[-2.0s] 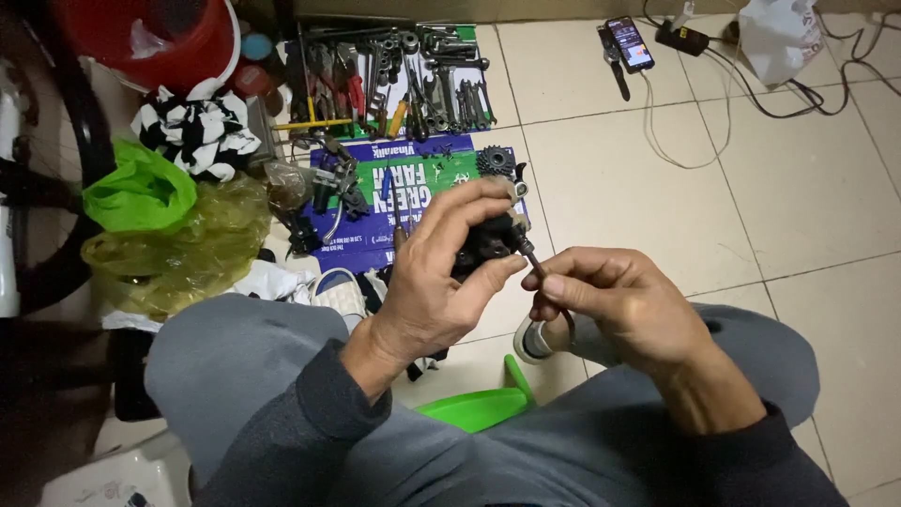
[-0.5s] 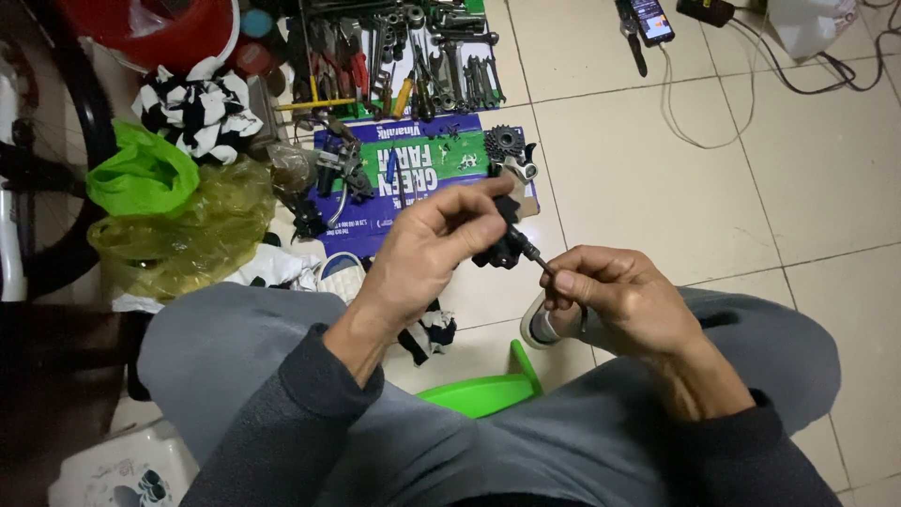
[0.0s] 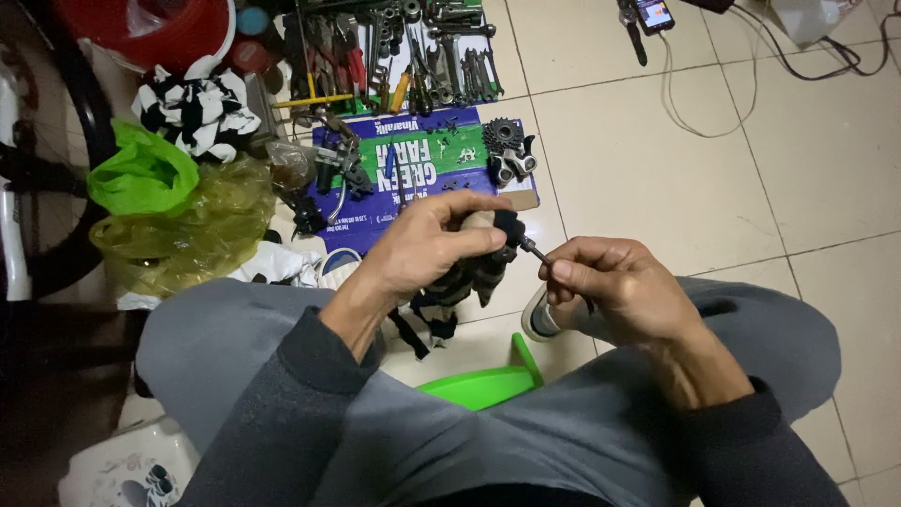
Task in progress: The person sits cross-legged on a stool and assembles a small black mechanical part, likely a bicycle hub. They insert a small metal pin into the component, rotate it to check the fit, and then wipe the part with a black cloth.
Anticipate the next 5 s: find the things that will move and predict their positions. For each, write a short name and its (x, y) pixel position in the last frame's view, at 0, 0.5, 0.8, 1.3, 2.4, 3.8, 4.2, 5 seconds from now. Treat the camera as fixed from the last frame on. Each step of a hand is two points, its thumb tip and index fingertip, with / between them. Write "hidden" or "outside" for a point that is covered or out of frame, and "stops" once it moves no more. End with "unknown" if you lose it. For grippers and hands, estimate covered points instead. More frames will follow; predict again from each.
black bicycle derailleur: (498, 237) (495, 253) (502, 250) (501, 262) (508, 250) (529, 236) (537, 253) (534, 262)
metal hex key: (546, 261) (535, 265) (544, 262) (540, 256) (539, 232) (564, 221) (573, 229) (570, 240)
black and beige striped cloth: (458, 279) (466, 282) (462, 288) (463, 305) (477, 292) (492, 270) (499, 297) (498, 298)
left hand: (500, 243)/(507, 208) (497, 267)/(519, 234) (499, 252)/(516, 226) (500, 248)/(504, 237) (511, 234)/(518, 221) (520, 262)/(517, 193) (526, 276)/(534, 223) (536, 295)/(546, 243)
right hand: (549, 269)/(537, 279) (544, 273)/(536, 285) (553, 265)/(542, 279) (551, 262)/(542, 259) (534, 247)/(531, 245) (564, 230)/(555, 234) (571, 245)/(567, 249) (563, 256)/(565, 262)

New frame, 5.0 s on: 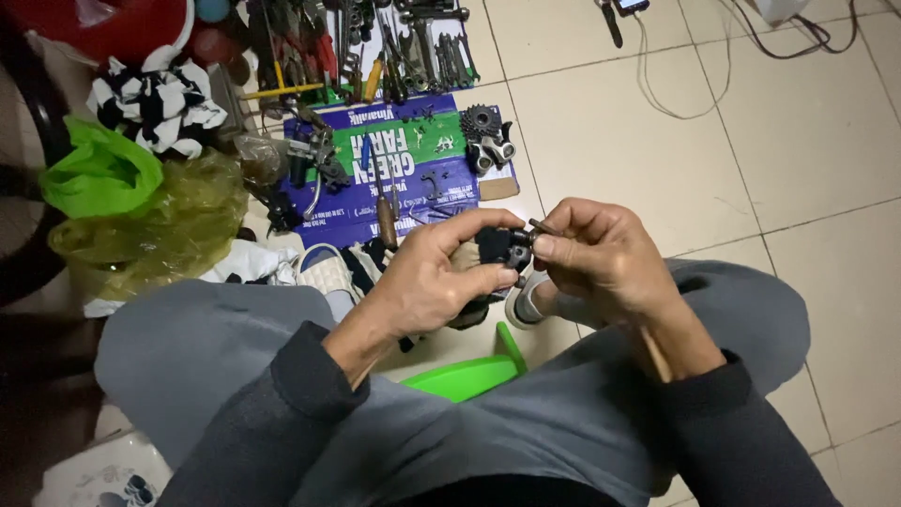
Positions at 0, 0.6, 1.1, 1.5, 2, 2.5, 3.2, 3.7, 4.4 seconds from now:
black bicycle derailleur: (507, 251) (506, 252) (507, 251) (510, 247) (504, 243) (508, 239) (515, 246) (538, 245) (543, 244)
black and beige striped cloth: (472, 289) (465, 266) (466, 265) (460, 310) (472, 293) (467, 305) hidden hidden hidden
left hand: (509, 284)/(518, 230) (510, 286)/(519, 233) (511, 279)/(521, 224) (509, 254)/(505, 215) (443, 220)/(453, 210) (526, 278)/(511, 206) (545, 287)/(532, 228) (566, 284)/(555, 215) (585, 275)/(561, 211)
right hand: (535, 243)/(538, 249) (534, 248)/(540, 249) (537, 248)/(539, 247) (544, 235)/(540, 239) (545, 243)/(545, 243) (555, 246)/(549, 244) (550, 257)/(546, 232) (561, 252)/(561, 231) (576, 246)/(566, 240)

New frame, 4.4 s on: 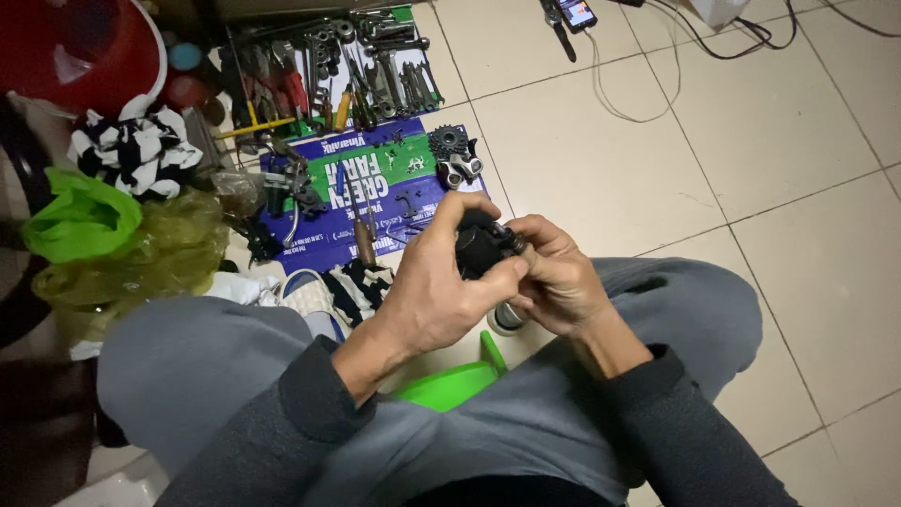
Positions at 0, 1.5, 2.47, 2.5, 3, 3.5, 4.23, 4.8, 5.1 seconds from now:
black bicycle derailleur: (487, 245) (485, 238) (473, 225) (472, 225) (485, 233) (489, 239) (486, 243) (448, 225) (440, 222)
black and beige striped cloth: hidden hidden hidden hidden (473, 220) (477, 233) (482, 258) (458, 309) (428, 292)
left hand: (520, 269)/(496, 213) (517, 261)/(495, 212) (513, 249)/(487, 195) (513, 249)/(485, 193) (514, 253)/(501, 190) (512, 264)/(496, 189) (504, 254)/(492, 209) (450, 182)/(451, 202) (433, 179)/(447, 200)
right hand: (522, 245)/(512, 240) (526, 240)/(515, 235) (510, 220)/(517, 225) (510, 220)/(516, 226) (510, 229)/(505, 226) (506, 229)/(499, 222) (514, 230)/(496, 230) (517, 224)/(498, 217) (514, 221)/(503, 195)

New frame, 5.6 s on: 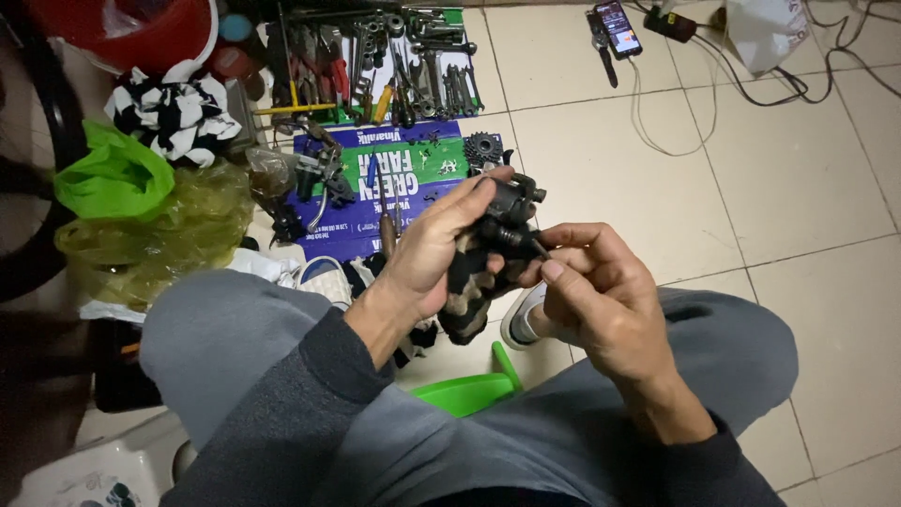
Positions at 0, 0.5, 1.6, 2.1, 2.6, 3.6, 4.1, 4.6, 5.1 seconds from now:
black bicycle derailleur: (507, 218) (502, 228) (502, 238) (503, 239) (501, 239) (510, 220) (505, 223) (515, 232) (511, 236)
metal hex key: (542, 252) (527, 260) (538, 259) (540, 257) (540, 263) (570, 241) (569, 235) (575, 248) (571, 249)
black and beige striped cloth: (469, 296) (456, 303) (456, 305) (450, 310) (452, 307) (413, 346) stops
left hand: (492, 189)/(512, 175) (494, 184)/(515, 178) (495, 186)/(501, 204) (495, 191)/(500, 198) (501, 204)/(497, 211) (540, 244)/(510, 211) (533, 244)/(517, 222) (541, 253)/(528, 231) (546, 260)/(526, 232)
right hand: (549, 268)/(541, 235) (533, 276)/(522, 248) (539, 271)/(538, 251) (547, 265)/(533, 260) (544, 271)/(543, 265) (567, 246)/(565, 242) (571, 237)/(569, 238) (567, 256)/(577, 252) (569, 262)/(563, 255)

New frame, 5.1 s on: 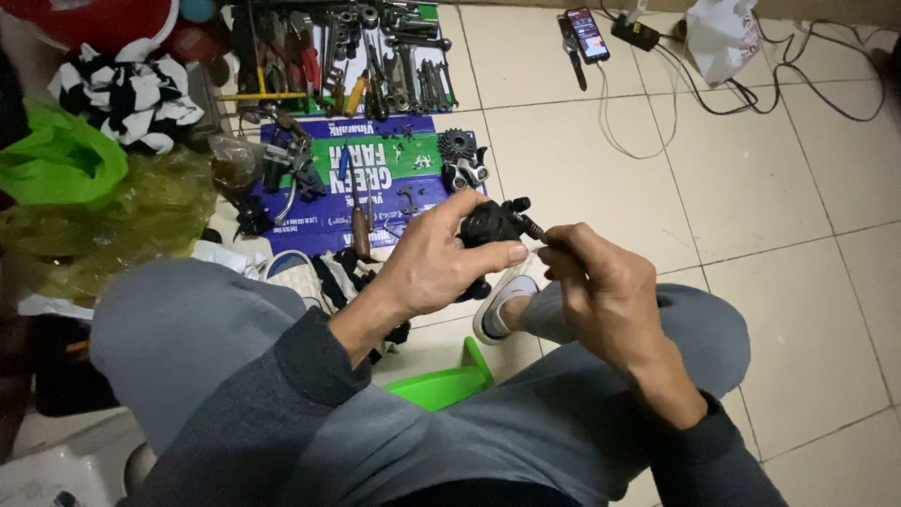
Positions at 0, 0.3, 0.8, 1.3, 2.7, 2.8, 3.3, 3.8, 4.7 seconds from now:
black bicycle derailleur: (491, 227) (477, 205) (492, 226) (505, 250) (518, 272) stops
left hand: (525, 250)/(506, 224) (509, 227)/(490, 209) (522, 244)/(512, 204) (532, 270)/(523, 257) (541, 314)/(533, 271) (537, 307)/(530, 262) (539, 318)/(539, 272) (536, 315)/(538, 268) (537, 302)/(536, 265)
right hand: (547, 254)/(541, 247) (545, 255)/(544, 242) (533, 248)/(532, 194) (543, 280)/(539, 225) (547, 297)/(542, 247) (545, 297)/(542, 251) (543, 300)/(540, 253) (544, 299)/(542, 248) (543, 298)/(540, 245)

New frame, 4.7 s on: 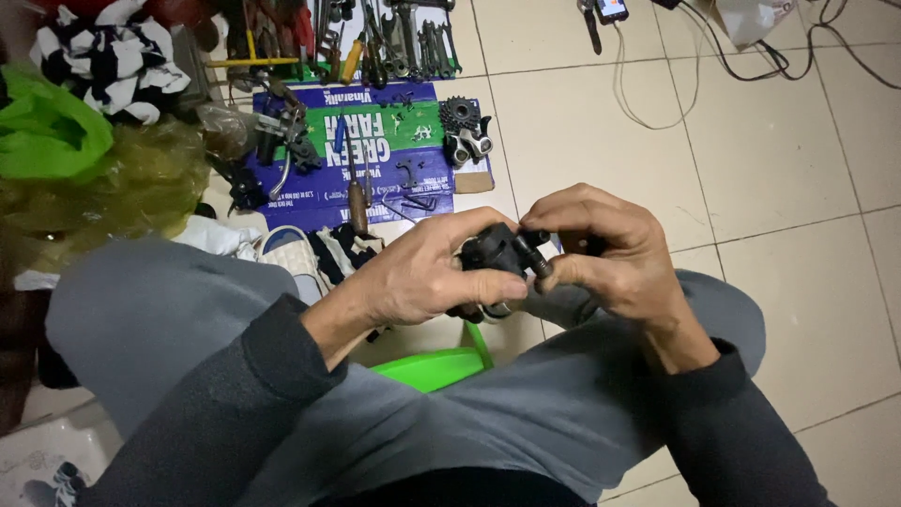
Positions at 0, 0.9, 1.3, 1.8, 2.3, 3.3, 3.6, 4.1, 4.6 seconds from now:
black bicycle derailleur: (500, 253) (495, 252) (497, 246) (494, 246) (504, 210) (429, 265) (426, 260) (444, 243) hidden
left hand: (523, 288)/(525, 246) (519, 290)/(519, 250) (515, 279)/(514, 242) (517, 283)/(515, 249) (516, 220)/(513, 221) (412, 259)/(421, 256) (414, 263)/(419, 252) (344, 284)/(373, 263) (99, 312)/(103, 342)
right hand: (532, 283)/(529, 225) (529, 280)/(525, 227) (527, 277)/(524, 218) (526, 273)/(523, 220) (554, 232)/(544, 190) (418, 265)/(451, 248) (439, 262)/(435, 251) (490, 230)/(476, 233) unknown

